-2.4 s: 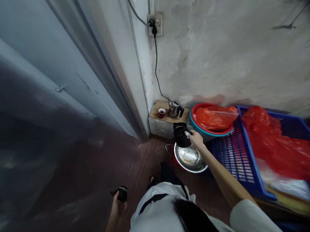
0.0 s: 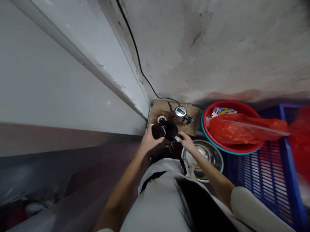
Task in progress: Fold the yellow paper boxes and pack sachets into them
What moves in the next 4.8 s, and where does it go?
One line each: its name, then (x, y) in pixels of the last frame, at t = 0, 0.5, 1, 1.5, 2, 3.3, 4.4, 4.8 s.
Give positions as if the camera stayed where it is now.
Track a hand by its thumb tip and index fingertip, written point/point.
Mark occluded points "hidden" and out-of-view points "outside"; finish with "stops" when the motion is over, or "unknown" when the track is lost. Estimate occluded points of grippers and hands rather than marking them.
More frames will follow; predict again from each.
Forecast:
black kettle: (170, 131) (173, 134) (171, 137) (169, 138) (168, 138) (169, 141) (172, 141) (170, 137)
black kettle lid: hidden (166, 130) (165, 132) (163, 135) (161, 135) (165, 139) (166, 136) (167, 135)
right hand: (176, 137)/(176, 138) (176, 140)/(176, 140) (176, 142)/(175, 140) (174, 143)/(175, 143) (173, 145)/(173, 143) (174, 147)/(174, 147) (177, 145)/(177, 145) (179, 144)/(180, 144)

